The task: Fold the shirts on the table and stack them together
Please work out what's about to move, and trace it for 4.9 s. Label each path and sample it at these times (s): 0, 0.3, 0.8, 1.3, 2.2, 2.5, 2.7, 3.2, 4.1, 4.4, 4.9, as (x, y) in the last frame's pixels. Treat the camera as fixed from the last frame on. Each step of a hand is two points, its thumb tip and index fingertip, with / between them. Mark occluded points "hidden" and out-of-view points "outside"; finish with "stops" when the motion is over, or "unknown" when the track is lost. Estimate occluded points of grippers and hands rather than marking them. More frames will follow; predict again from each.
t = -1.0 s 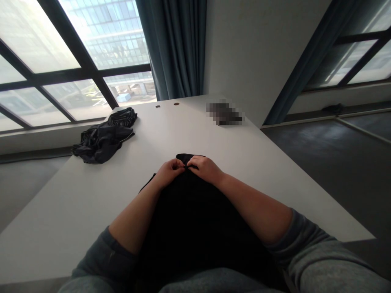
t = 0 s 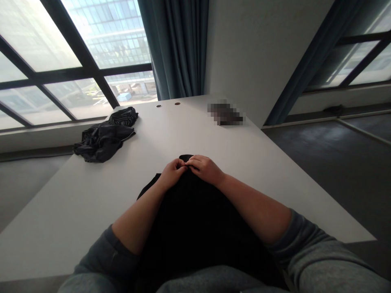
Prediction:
left hand: (186, 168)/(184, 167) (187, 168)/(184, 166) (187, 168)/(185, 166) (187, 165)/(183, 163) (188, 164)/(183, 164) (188, 169)/(185, 164) (188, 170)/(188, 166) (188, 170)/(189, 169) (184, 167)/(183, 165) (186, 176)/(184, 174) (184, 170)/(182, 172)
right hand: (189, 166)/(184, 166) (189, 165)/(185, 167) (190, 165)/(186, 167) (191, 166)/(189, 165) (190, 166)/(191, 165) (190, 164)/(193, 164) (190, 162)/(193, 163) (192, 159)/(192, 159) (188, 167)/(189, 171) stops

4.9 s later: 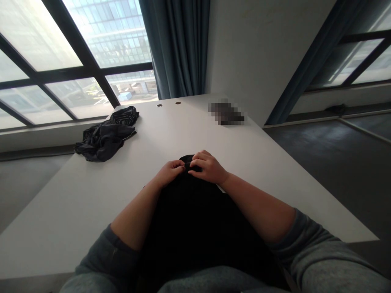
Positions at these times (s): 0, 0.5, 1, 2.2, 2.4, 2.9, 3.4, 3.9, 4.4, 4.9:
black polo shirt: (195, 223) (195, 223) (195, 222) (195, 222) (195, 221) (194, 218) (190, 192) stops
left hand: (185, 169)/(184, 171) (187, 169)/(186, 170) (175, 164)/(185, 160) (177, 158)/(175, 154) (179, 160)/(175, 151) (172, 154)/(167, 154) (156, 115)/(155, 114) (178, 146)/(175, 140) (178, 142)/(174, 135) (173, 146)/(172, 141)
right hand: (189, 171)/(191, 169) (191, 172)/(189, 162) (210, 166)/(202, 163) (205, 158)/(212, 156) (206, 154)/(209, 151) (216, 134)/(216, 129) (195, 108)/(196, 100) (187, 147)/(188, 138) (188, 140)/(191, 132) (206, 151)/(204, 145)

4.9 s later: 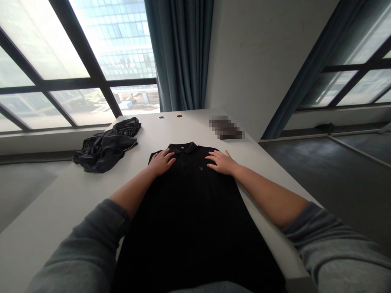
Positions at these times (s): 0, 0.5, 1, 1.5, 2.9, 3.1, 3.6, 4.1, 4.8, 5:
left hand: (174, 160)/(174, 154) (154, 174)/(156, 174) (146, 173)/(144, 173) (144, 174)/(134, 165) (136, 175)/(130, 172) (137, 173)/(130, 174) (131, 173)/(126, 169) (130, 161)/(127, 162) (164, 162)/(160, 163) (164, 165)/(157, 159)
right hand: (207, 165)/(205, 159) (231, 166)/(231, 158) (237, 163)/(238, 164) (229, 166)/(229, 162) (235, 168)/(234, 168) (234, 166)/(235, 168) (234, 165)/(234, 162) (233, 165)/(233, 164) (230, 165)/(230, 162) (230, 165)/(229, 163)

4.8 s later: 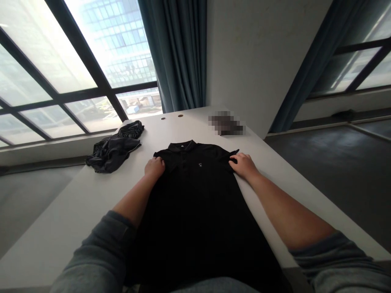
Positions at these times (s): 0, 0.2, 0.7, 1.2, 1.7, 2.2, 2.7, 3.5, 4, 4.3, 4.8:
black polo shirt: (195, 208) (195, 208) (197, 207) (194, 208) (194, 207) (194, 206) (193, 206) (195, 206) (196, 203) (195, 197) (194, 192)
left hand: (164, 161)/(162, 162) (165, 164)/(159, 159) (165, 161)/(162, 163) (171, 173)/(169, 165) stops
right hand: (230, 161)/(230, 158) (230, 161)/(229, 158) (231, 161)/(230, 150) (212, 169)/(200, 158) (204, 174)/(200, 166) (208, 175)/(208, 166) (197, 160)/(204, 151) (200, 157)/(207, 148) (200, 154)/(207, 145) (199, 150)/(206, 141) (199, 146)/(204, 139)

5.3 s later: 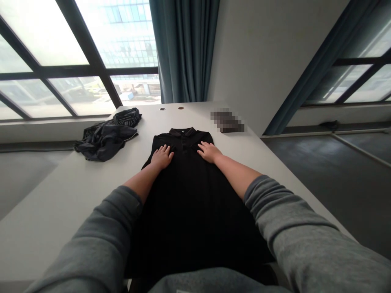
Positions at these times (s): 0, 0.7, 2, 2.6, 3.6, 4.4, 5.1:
black polo shirt: (191, 190) (187, 194) (180, 196) (193, 196) (199, 199) (200, 191) (198, 190)
left hand: (173, 153)/(169, 146) (135, 233)/(131, 215) (120, 257)/(120, 259) (151, 252)/(156, 243) (180, 244)/(182, 218) (262, 244)/(270, 241) (245, 247)/(247, 243)
right hand: (197, 151)/(199, 144) (233, 225)/(224, 204) (148, 160)/(149, 154) (173, 146)/(171, 146) (183, 152)/(182, 149) (216, 154)/(217, 154) (205, 138)/(201, 136)

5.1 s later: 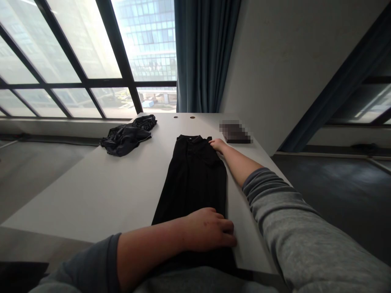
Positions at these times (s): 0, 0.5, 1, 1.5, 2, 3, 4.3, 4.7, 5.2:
black polo shirt: (195, 191) (188, 190) (188, 191) (191, 188) (191, 188) (184, 196) (186, 172) stops
left hand: (227, 244)/(230, 243) (190, 245)/(192, 244) (180, 243)/(191, 235) (192, 195)/(189, 182) (191, 172)/(191, 167) (155, 252)/(168, 236) (166, 174)/(166, 174) (168, 178)/(171, 175) (176, 207)/(184, 195)
right hand: (210, 146)/(207, 144) (194, 146)/(192, 147) (190, 148)/(193, 145) (196, 145)/(193, 143) (196, 143)/(195, 140) (208, 263)/(194, 236) (205, 177)/(203, 176) (204, 180)/(200, 176) (195, 209)/(187, 193)

